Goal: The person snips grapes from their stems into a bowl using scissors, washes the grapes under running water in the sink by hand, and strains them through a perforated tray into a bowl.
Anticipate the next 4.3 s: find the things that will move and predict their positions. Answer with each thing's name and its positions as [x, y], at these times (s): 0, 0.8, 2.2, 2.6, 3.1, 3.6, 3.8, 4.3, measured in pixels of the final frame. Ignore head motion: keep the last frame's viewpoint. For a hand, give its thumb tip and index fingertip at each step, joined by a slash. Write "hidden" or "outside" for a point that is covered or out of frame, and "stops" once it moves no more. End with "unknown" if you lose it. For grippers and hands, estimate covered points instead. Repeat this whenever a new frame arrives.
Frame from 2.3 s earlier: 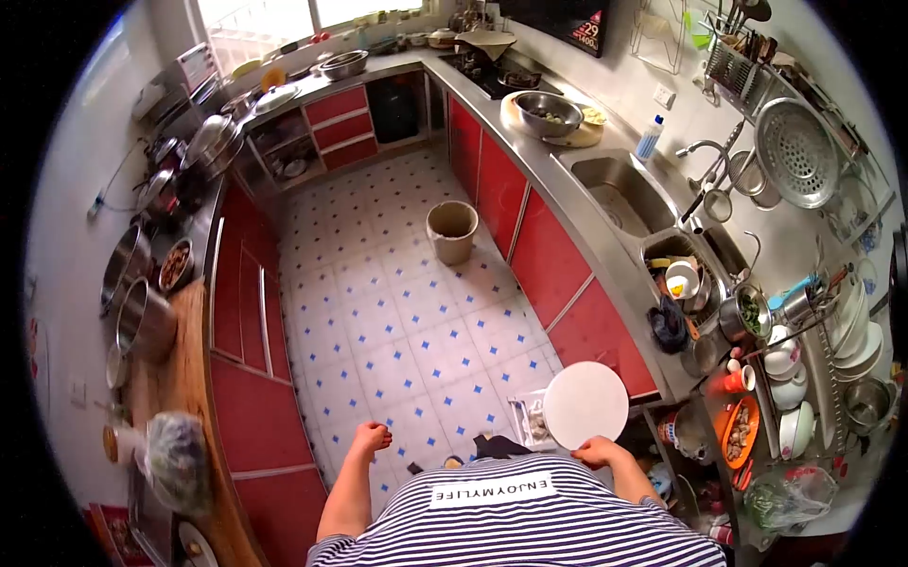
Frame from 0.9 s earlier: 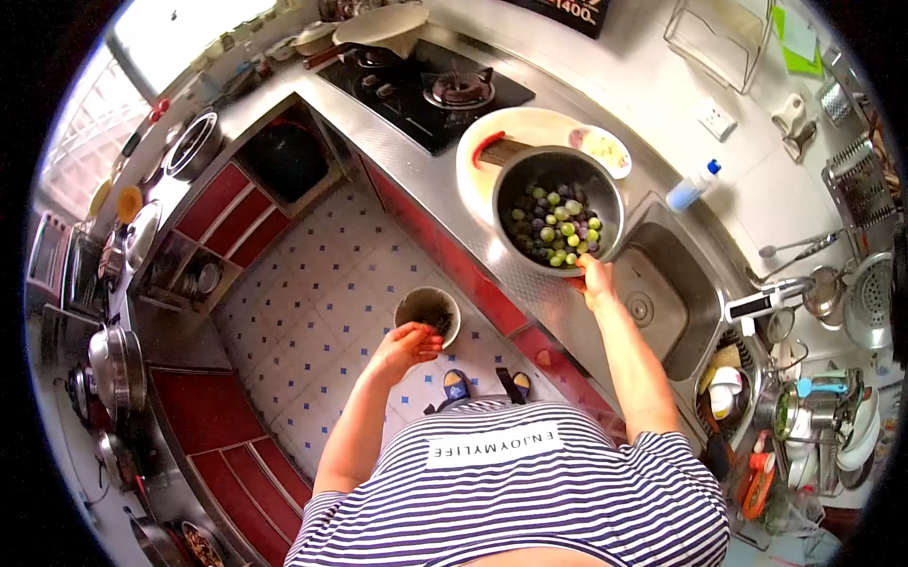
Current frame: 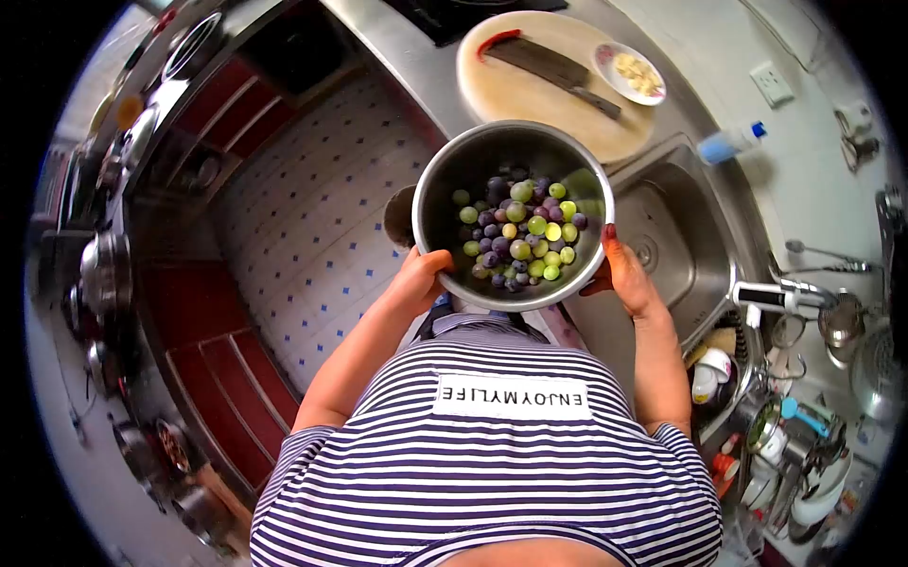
steel bowl: [512, 215] [481, 184] [531, 168] [516, 167] [535, 173] [530, 167] [501, 168] [494, 191]
green and purple grapes: [519, 231] [477, 203] [526, 191] [517, 199] [549, 199] [544, 188] [514, 201] [495, 192]
white faucet lever: [752, 315] [704, 263] [692, 279] stops
left hand: [453, 259]/[451, 237] [446, 225]/[461, 214] [496, 222]/[513, 201] [500, 223]/[517, 199] [500, 225]/[518, 208] [498, 223]/[519, 202] [500, 227]/[515, 206] [506, 227]/[512, 207]
right hand: [610, 228]/[576, 244] [691, 260]/[699, 266] [533, 246]/[547, 202] [548, 250]/[556, 213] [529, 225]/[554, 198] [526, 268]/[522, 229] [558, 243]/[593, 196] [513, 264]/[529, 218]

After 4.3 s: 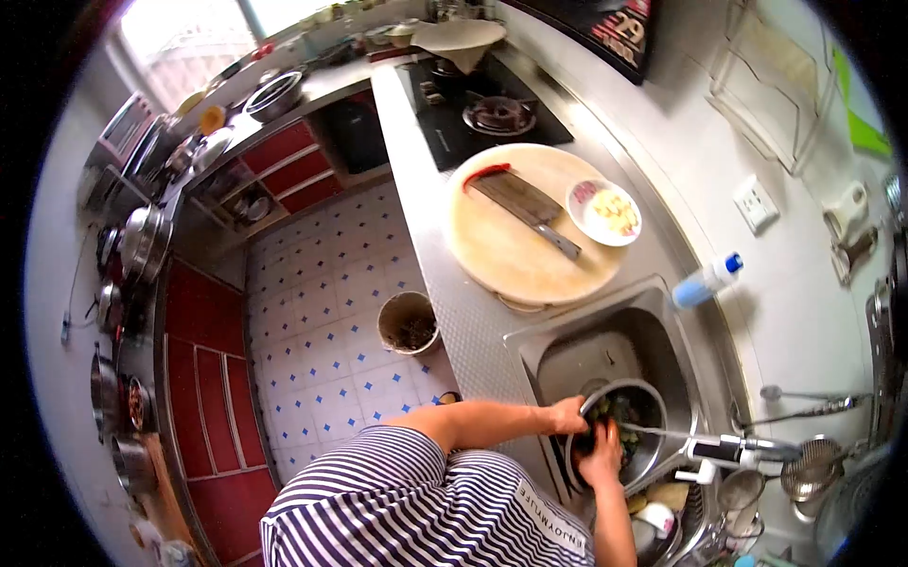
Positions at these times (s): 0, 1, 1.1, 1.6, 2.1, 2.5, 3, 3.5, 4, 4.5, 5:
green and purple grapes: [617, 432] [603, 446] [606, 438] [612, 440] [621, 439] [620, 441] [599, 441] [601, 439] [599, 437] [599, 440] [625, 436]
right hand: [579, 453]/[601, 423] [604, 440]/[637, 418] [601, 432]/[621, 416] [604, 451]/[626, 423] [580, 449]/[595, 424] [584, 460]/[597, 433] [621, 430]/[631, 425] [616, 434]/[624, 427] [615, 429]/[625, 421] [605, 435]/[641, 418] [581, 445]/[601, 415]

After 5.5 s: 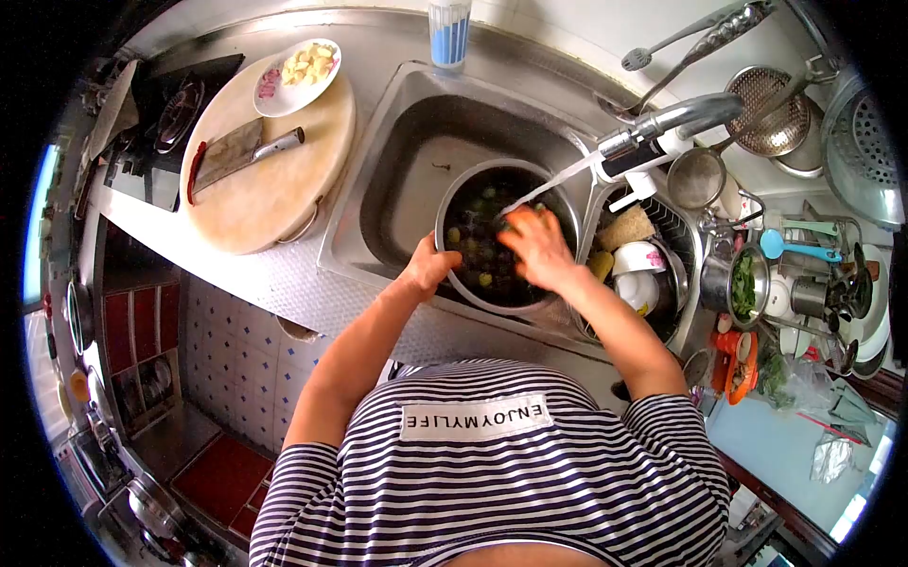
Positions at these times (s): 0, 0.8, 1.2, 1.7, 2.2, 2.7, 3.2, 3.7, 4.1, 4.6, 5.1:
green and purple grapes: [497, 241] [491, 241] [500, 240] [513, 228] [498, 247] [502, 243] [513, 232] [494, 237] stops
right hand: [520, 262]/[500, 232] [491, 219]/[502, 202] [498, 253]/[494, 214] [482, 288]/[468, 248] [486, 231]/[484, 219] [523, 215]/[535, 194] [478, 273]/[465, 235] [510, 268]/[493, 232] [515, 257]/[502, 216] [479, 264]/[485, 216] [515, 276]/[493, 239]

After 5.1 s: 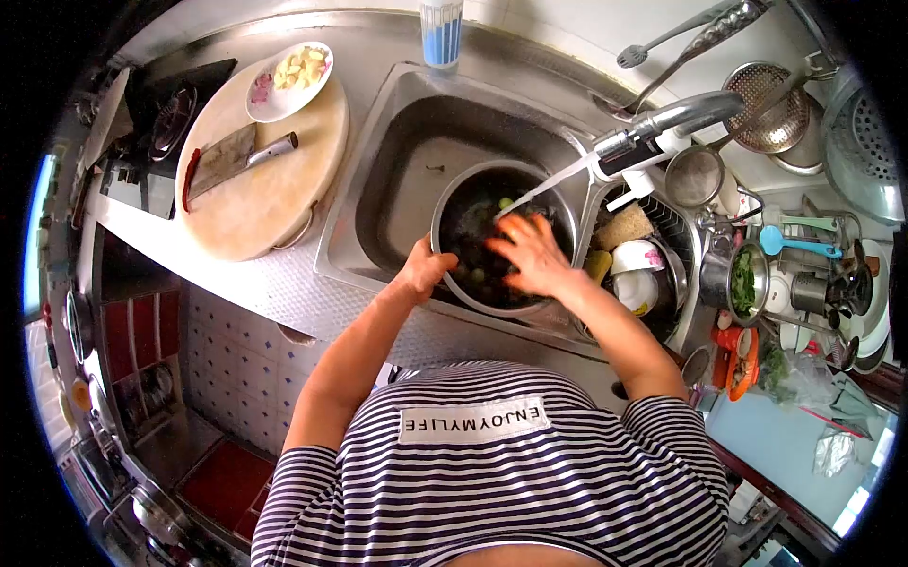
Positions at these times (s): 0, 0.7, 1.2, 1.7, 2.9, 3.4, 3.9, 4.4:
right hand: [512, 278]/[489, 241] [508, 277]/[494, 237] [496, 255]/[497, 216] [492, 282]/[480, 243] [515, 249]/[521, 213] [482, 254]/[491, 217] [519, 229]/[531, 187] [489, 230]/[476, 216]

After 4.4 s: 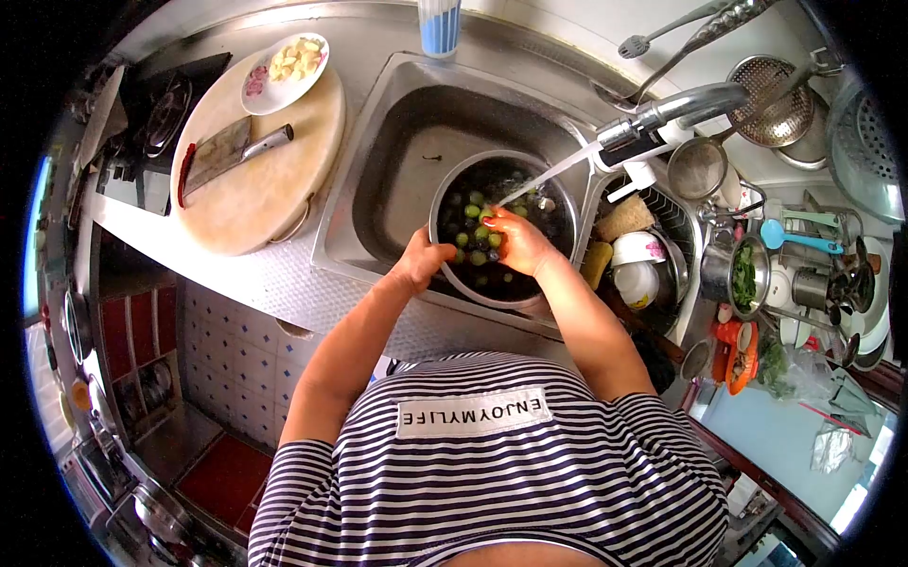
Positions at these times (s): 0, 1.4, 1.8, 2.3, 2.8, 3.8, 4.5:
right hand: [488, 221]/[475, 207] [485, 253]/[495, 214] [499, 206]/[486, 177] [480, 251]/[475, 220] [492, 252]/[497, 200] [471, 244]/[468, 216] [468, 250]/[463, 216]

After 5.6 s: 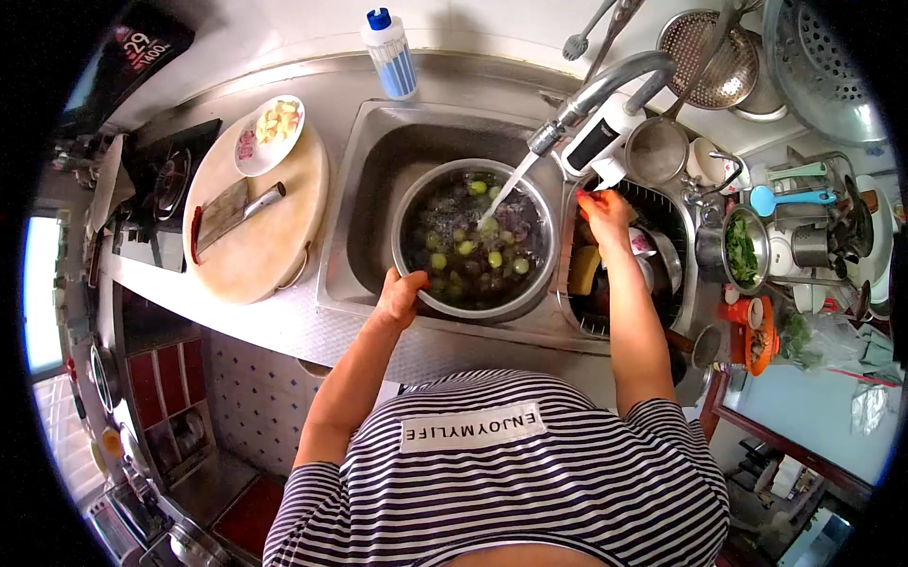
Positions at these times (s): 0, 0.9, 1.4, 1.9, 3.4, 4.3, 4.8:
steel bowl: [472, 240] [426, 265] [436, 266] [439, 259] [460, 246] stops
green and purple grapes: [475, 244] [421, 274] [422, 270] [422, 267] [479, 237] [472, 234] [467, 239]
white faucet lever: [603, 183] [610, 176] [610, 176] [610, 176] [610, 176] [557, 171] [584, 189]
left hand: [424, 275]/[422, 274] [380, 306]/[385, 287] [390, 293]/[392, 279] [402, 269]/[388, 271] [413, 289]/[421, 288] [426, 295]/[429, 286] [426, 296]/[426, 278]
right hand: [579, 194]/[586, 198] [424, 264]/[419, 210] unknown

